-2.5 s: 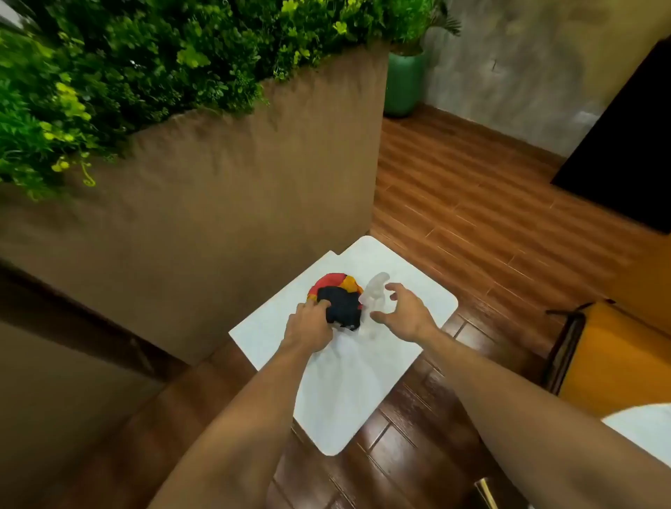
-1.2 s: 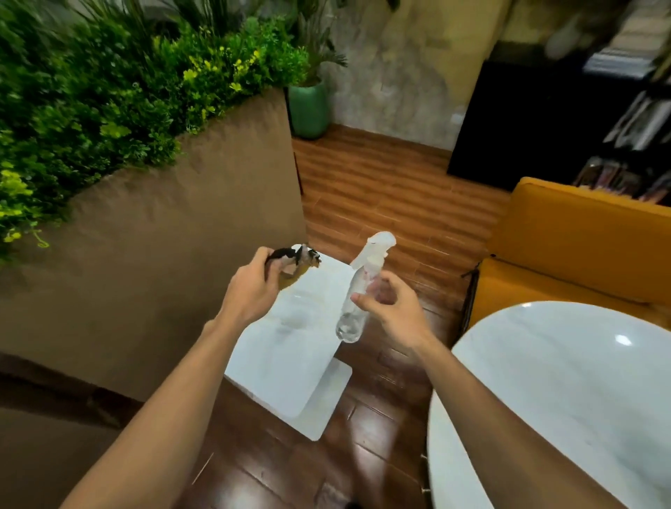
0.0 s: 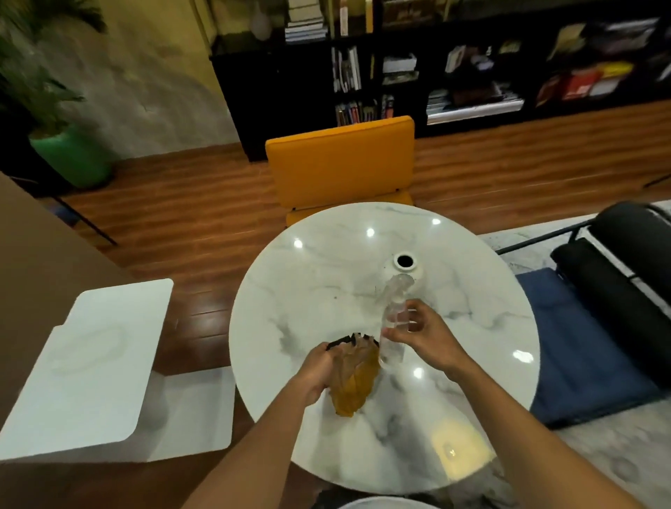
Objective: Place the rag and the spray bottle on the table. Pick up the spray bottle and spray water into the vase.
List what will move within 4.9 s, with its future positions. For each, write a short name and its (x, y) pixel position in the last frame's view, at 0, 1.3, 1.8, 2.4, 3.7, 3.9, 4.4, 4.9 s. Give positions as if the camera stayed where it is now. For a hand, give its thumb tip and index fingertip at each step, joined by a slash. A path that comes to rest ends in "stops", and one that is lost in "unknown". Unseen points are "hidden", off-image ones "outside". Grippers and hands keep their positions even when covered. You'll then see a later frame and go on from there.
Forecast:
clear spray bottle: (394, 320) (468, 296) (460, 306) (460, 337) (473, 347) (477, 352) (479, 346) (472, 344)
white ceramic vase: (404, 273) (404, 273) (408, 293) (406, 303) (406, 303) (406, 305) stops
left hand: (353, 350)/(357, 351) (407, 264)/(396, 246) (411, 268)/(402, 247) (416, 269)/(403, 259) (407, 275)/(404, 257) (408, 275)/(405, 257) (408, 271)/(411, 259) (418, 270)/(413, 268)
right hand: (382, 332)/(394, 309) (444, 280)/(455, 280) (448, 283)/(446, 284) (455, 312)/(452, 295) (448, 296)/(440, 304) (450, 298)/(441, 312) (443, 294)/(437, 308) (439, 293)/(435, 306)

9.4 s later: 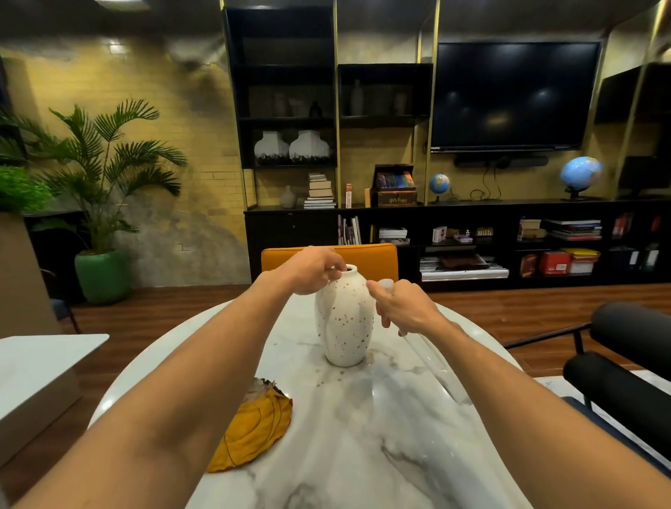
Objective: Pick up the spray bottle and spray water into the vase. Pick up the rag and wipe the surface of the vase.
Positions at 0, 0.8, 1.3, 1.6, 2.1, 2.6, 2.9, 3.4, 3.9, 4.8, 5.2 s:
yellow multicolored rag: (254, 426) (254, 426) (254, 426) (254, 426) (254, 426) (254, 426) (254, 426) (230, 436) (234, 433) (293, 333) (308, 284)
clear spray bottle: (433, 355) (440, 369) (444, 362) (441, 364) (446, 342) (453, 344) (453, 336) stops
left hand: (338, 275)/(346, 272) (351, 272)/(351, 270) (345, 270)/(349, 268) (342, 274)/(349, 271) (343, 269)/(348, 254) (322, 291)/(330, 284) (302, 298)/(314, 290) (232, 389)/(229, 367) (237, 415)/(230, 406) (300, 329)/(293, 309) (313, 280)/(306, 262)
right hand: (369, 281)/(382, 318) (378, 286)/(387, 326) (384, 278)/(392, 318) (381, 282)/(392, 322) (437, 253)/(424, 293) (449, 271)/(447, 270) (456, 285)/(468, 273) (253, 412)/(257, 384) (254, 411)/(259, 412) (306, 326)/(305, 320) (350, 284)/(373, 270)

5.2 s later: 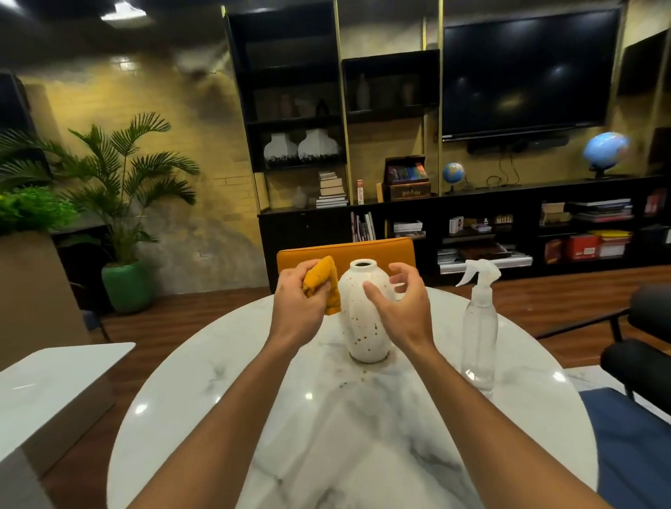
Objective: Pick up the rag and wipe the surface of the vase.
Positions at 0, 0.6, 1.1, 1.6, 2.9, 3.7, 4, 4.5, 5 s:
yellow multicolored rag: (323, 283) (370, 246) (364, 253) (379, 274) (382, 295) (403, 295) (380, 293) (380, 306) (395, 308)
white ceramic vase: (366, 312) (368, 309) (368, 309) (369, 315) (371, 313) (368, 313) (370, 314) (370, 304) (367, 283)
left hand: (328, 279)/(320, 260) (365, 250)/(372, 238) (351, 249)/(362, 248) (367, 272)/(379, 256) (363, 301)/(379, 277) (401, 287)/(402, 267) (361, 294)/(370, 270) (361, 309)/(372, 286) (376, 316)/(385, 289)
right hand: (366, 281)/(390, 265) (347, 299)/(381, 266) (347, 300)/(381, 266) (346, 301)/(377, 271) (350, 313)/(380, 275) (356, 317)/(367, 296) (349, 311)/(378, 281) (350, 320)/(380, 285) (355, 320)/(373, 296)

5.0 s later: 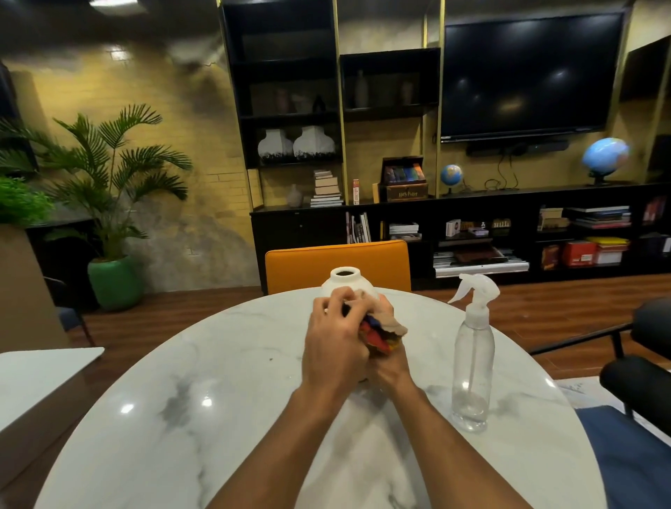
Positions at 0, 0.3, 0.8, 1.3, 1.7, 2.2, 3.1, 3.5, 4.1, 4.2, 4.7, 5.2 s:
yellow multicolored rag: (377, 326) (376, 323) (350, 322) (345, 313) (329, 339) (335, 323) (343, 318) (351, 313) (373, 348) (372, 336) (374, 305) (368, 295)
white ceramic vase: (349, 294) (348, 291) (351, 307) (352, 331) (351, 323) (351, 328) (349, 329) (350, 330) (345, 307) (345, 302) (353, 328) (355, 328)
left hand: (357, 333)/(368, 302) (358, 332)/(364, 302) (334, 331)/(339, 304) (326, 325)/(332, 294) (313, 347)/(323, 323) (314, 335)/(322, 310) (317, 329)/(328, 302) (326, 323)/(336, 297) (364, 357)/(365, 325) (360, 342)/(363, 313) (356, 309)/(358, 287) (353, 300)/(352, 276)
right hand: (334, 337)/(356, 308) (337, 332)/(365, 303) (328, 331)/(370, 292) (339, 351)/(369, 301) (372, 324)/(370, 304) (355, 346)/(372, 302) (331, 361)/(372, 306) (327, 360)/(372, 306) (330, 345)/(365, 310) (328, 344)/(363, 310) (322, 353)/(358, 310) (321, 350)/(367, 305)

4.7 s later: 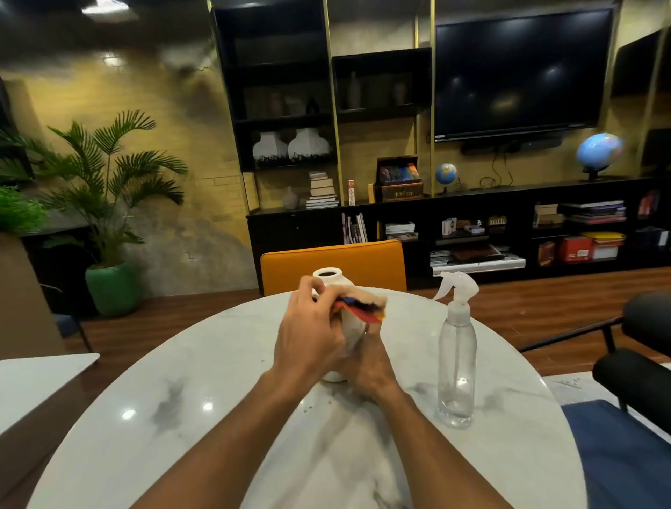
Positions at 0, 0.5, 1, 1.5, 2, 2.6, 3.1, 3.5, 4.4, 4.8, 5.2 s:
yellow multicolored rag: (359, 304) (353, 295) (372, 308) (376, 314) (364, 306) (364, 335) (287, 258) (333, 292) (337, 304) (334, 298) (332, 295)
white ceramic vase: (341, 327) (342, 327) (321, 296) (318, 295) (331, 318) (329, 295) (330, 322) (335, 329) stops
left hand: (341, 309)/(343, 287) (338, 300)/(337, 277) (373, 309)/(367, 281) (373, 313)/(372, 285) (361, 315)/(356, 285) (356, 343)/(358, 310) (280, 250)/(286, 241) (319, 293)/(323, 274) (322, 299)/(327, 277) (314, 297)/(323, 275) (311, 293)/(315, 276)
right hand: (310, 353)/(346, 310) (308, 350)/(355, 305) (319, 348)/(343, 314) (319, 342)/(341, 314) (318, 350)/(345, 320) (327, 355)/(337, 327) (300, 343)/(360, 313) (309, 355)/(350, 306) (304, 353)/(350, 306) (300, 342)/(345, 297) (297, 339)/(347, 298)

